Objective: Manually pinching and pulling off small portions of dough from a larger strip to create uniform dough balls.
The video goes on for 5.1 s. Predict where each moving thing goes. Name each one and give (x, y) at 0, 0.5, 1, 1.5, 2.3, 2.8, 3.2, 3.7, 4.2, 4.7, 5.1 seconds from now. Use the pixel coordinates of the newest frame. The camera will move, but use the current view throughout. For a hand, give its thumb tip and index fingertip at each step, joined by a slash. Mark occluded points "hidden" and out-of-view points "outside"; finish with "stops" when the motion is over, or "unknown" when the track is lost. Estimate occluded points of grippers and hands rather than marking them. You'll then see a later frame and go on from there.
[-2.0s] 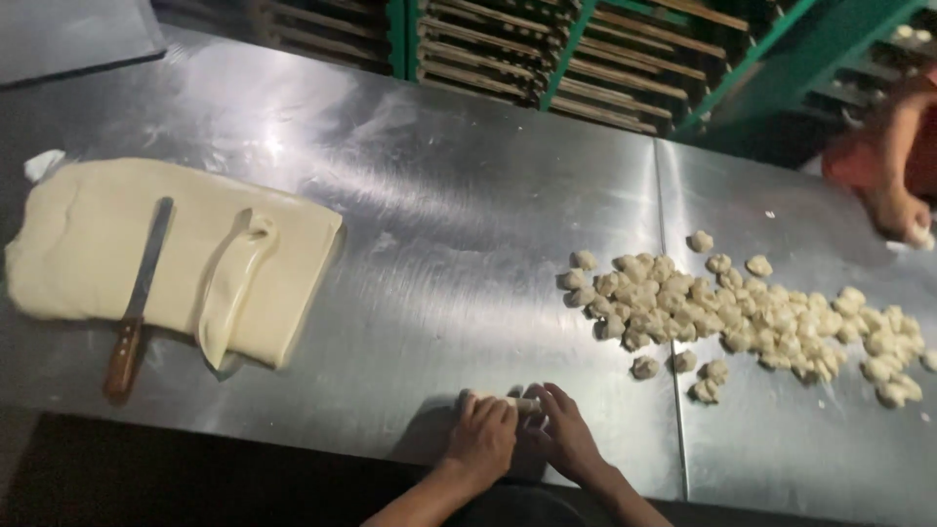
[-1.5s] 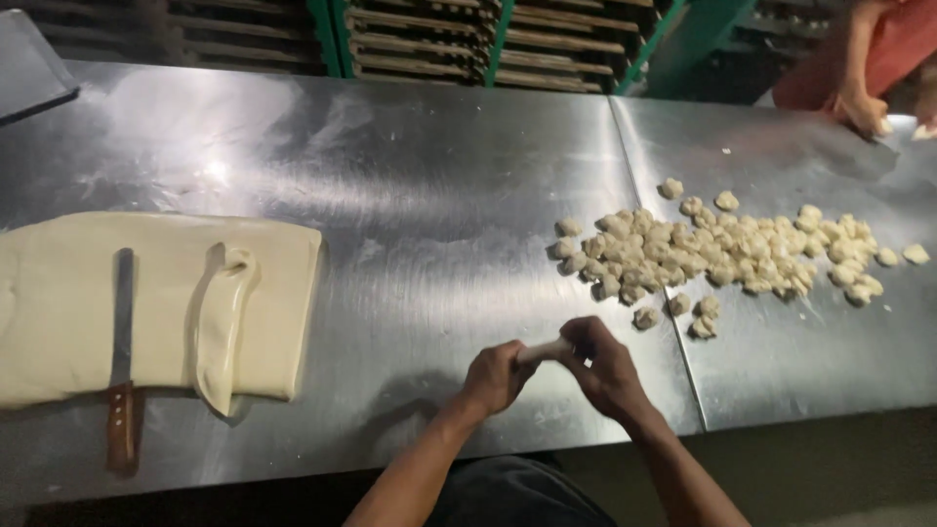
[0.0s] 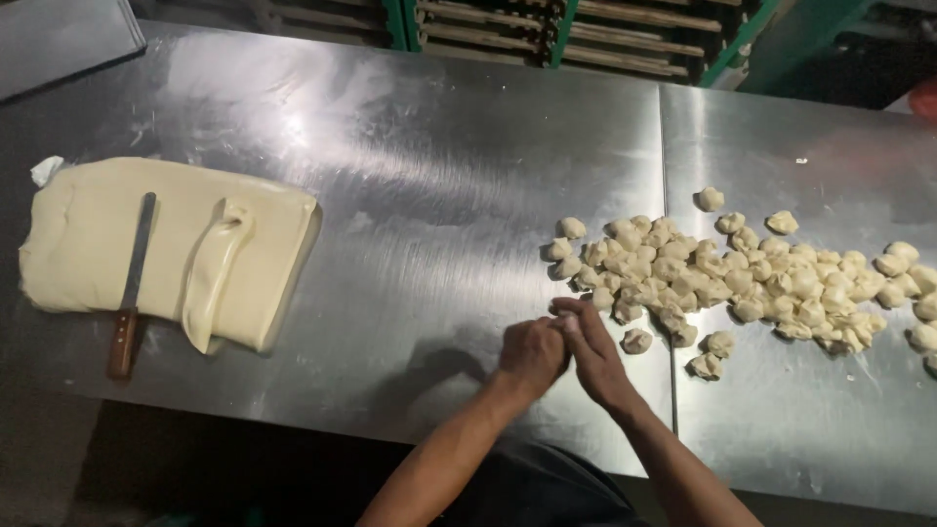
long dough strip: (212, 274) (212, 274) (212, 274) (212, 274) (212, 274) (212, 274) (212, 274) (212, 274) (177, 242) (236, 263) (469, 340)
short dough piece: (559, 325) (503, 322) (460, 320) (421, 368) (426, 390) (398, 342) hidden hidden hidden hidden hidden
left hand: (567, 329)/(558, 336) (571, 346)/(569, 336) (473, 317)/(460, 327) (441, 358)/(420, 380) (445, 383)/(427, 399) (403, 343)/(405, 341) (320, 354)/(319, 364) (184, 360)/(194, 369) (138, 301)/(93, 289) (132, 284)/(116, 270) (366, 355)/(381, 338)
right hand: (574, 317)/(564, 307) (574, 297)/(570, 309) (626, 335)/(621, 317) (701, 333)/(732, 318) (670, 310)/(681, 309) (461, 374)/(450, 342) (335, 365)/(327, 348) (263, 273)/(271, 265) (140, 193)/(161, 175) (215, 249)/(201, 224) (551, 353)/(565, 345)

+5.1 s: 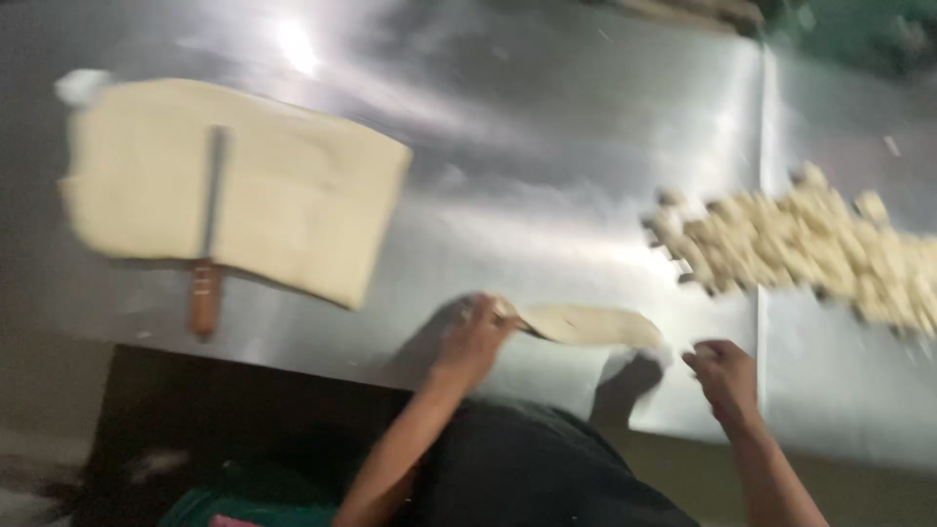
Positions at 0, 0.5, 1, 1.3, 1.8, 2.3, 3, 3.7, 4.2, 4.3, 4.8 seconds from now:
long dough strip: (583, 325) (582, 324) (585, 304) (576, 302) (584, 305) (593, 356) (628, 347) (616, 317) (606, 364) (591, 358) (638, 337)
left hand: (495, 333)/(513, 317) (548, 361)/(558, 327) (597, 302)/(563, 266) (591, 302)/(558, 266) (555, 320)/(546, 281) (553, 343)/(561, 319) (677, 372)/(665, 314) (630, 296)/(610, 248) (600, 362)/(615, 325) (586, 338)/(583, 286) (593, 344)/(588, 329)
right hand: (685, 355)/(695, 347) (621, 390)/(612, 379) (620, 342)/(622, 330) (610, 326)/(610, 317) (643, 343)/(658, 307) (711, 422)/(715, 383) (709, 365)/(723, 329) (695, 305)/(740, 273) (730, 357)/(772, 324) (726, 332)/(772, 306) (754, 399)/(774, 388)

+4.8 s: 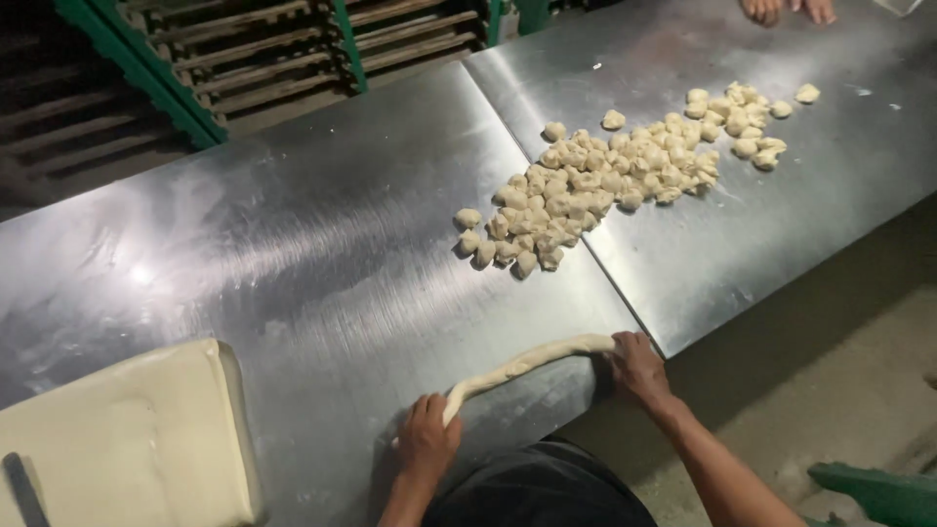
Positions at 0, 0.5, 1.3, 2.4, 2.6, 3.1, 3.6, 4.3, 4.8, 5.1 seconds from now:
long dough strip: (512, 366) (489, 370) (534, 374) (486, 369) (505, 368) (505, 371) (507, 380) (508, 359) (485, 384) (506, 372)
left hand: (454, 416)/(441, 408) (574, 386)/(554, 352) (635, 313)/(629, 314) (593, 315)/(590, 320) (638, 323)/(627, 332) (564, 303)/(561, 307) (599, 297)/(587, 302) (512, 295)/(511, 298) (588, 306)/(575, 303) (595, 300)/(588, 303)
right hand: (610, 355)/(615, 335) (573, 368)/(575, 340) (631, 280)/(622, 287) (632, 293)/(632, 278) (629, 303)/(620, 297) (640, 361)/(642, 379) (624, 270)/(621, 253) (578, 284)/(585, 286) (599, 263)/(592, 254) (583, 265)/(576, 274)

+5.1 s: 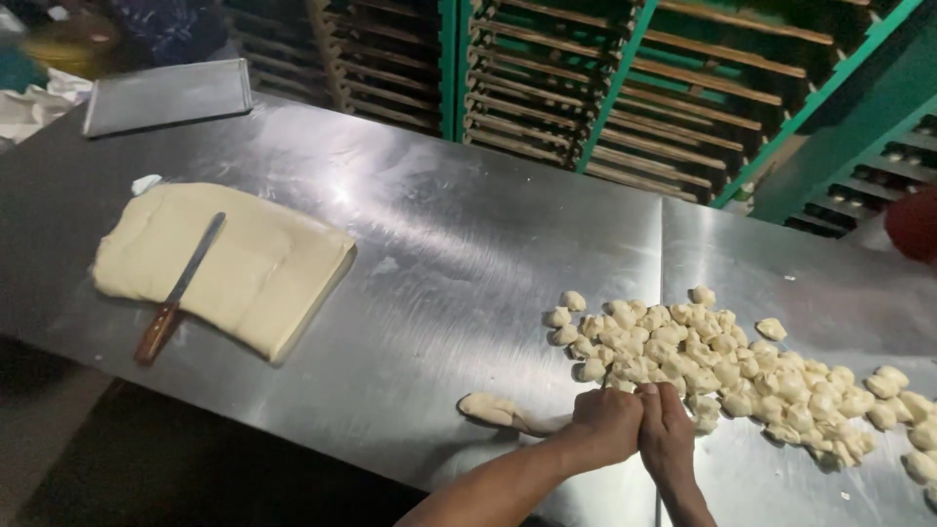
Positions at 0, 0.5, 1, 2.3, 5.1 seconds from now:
long dough strip: (515, 417) (481, 403) (502, 410) (500, 416) (470, 415)
left hand: (636, 428)/(628, 426) (578, 386)/(578, 384) (614, 436)/(596, 428) (610, 419)/(624, 373) unknown
right hand: (648, 389)/(636, 394) (603, 476)/(606, 490) (655, 425)/(655, 406) (622, 416)/(622, 402) (595, 380)/(588, 376)

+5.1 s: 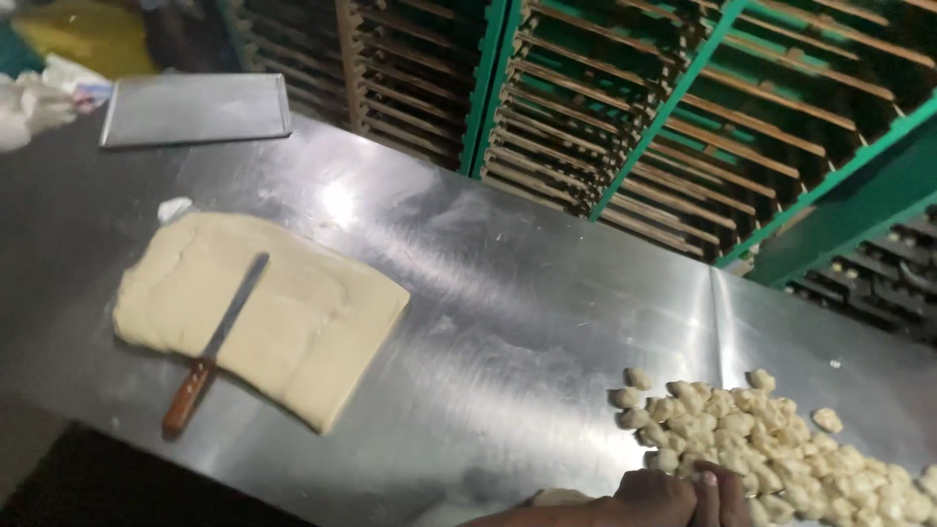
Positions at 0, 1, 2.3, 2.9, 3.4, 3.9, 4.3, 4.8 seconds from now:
long dough strip: (562, 498) (691, 453) hidden hidden hidden (676, 498) (686, 484) hidden
right hand: (709, 473)/(698, 465) (728, 456)/(718, 439) (693, 452)/(685, 435) (705, 452)/(691, 449) (713, 486)/(702, 488) (729, 468)/(726, 462) (704, 472)/(701, 465) (721, 496)/(704, 487)

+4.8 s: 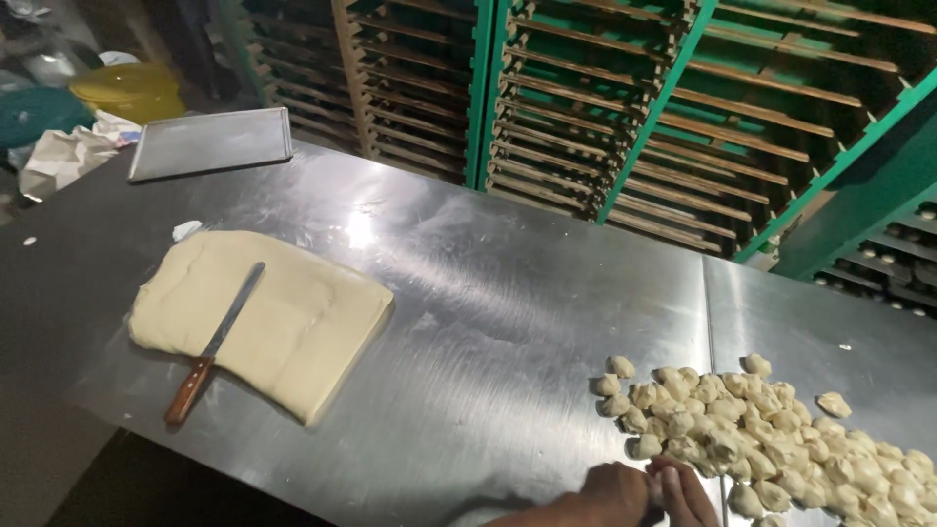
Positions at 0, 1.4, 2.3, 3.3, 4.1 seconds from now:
long dough strip: hidden (513, 471) (528, 487) hidden hidden
left hand: (653, 504)/(640, 499) (562, 499)/(555, 448) (528, 501)/(526, 498) (601, 478)/(593, 479) (593, 484)/(589, 427)
right hand: (673, 471)/(660, 464) outside (527, 481)/(531, 483) (602, 438)/(600, 440) (593, 473)/(597, 447)

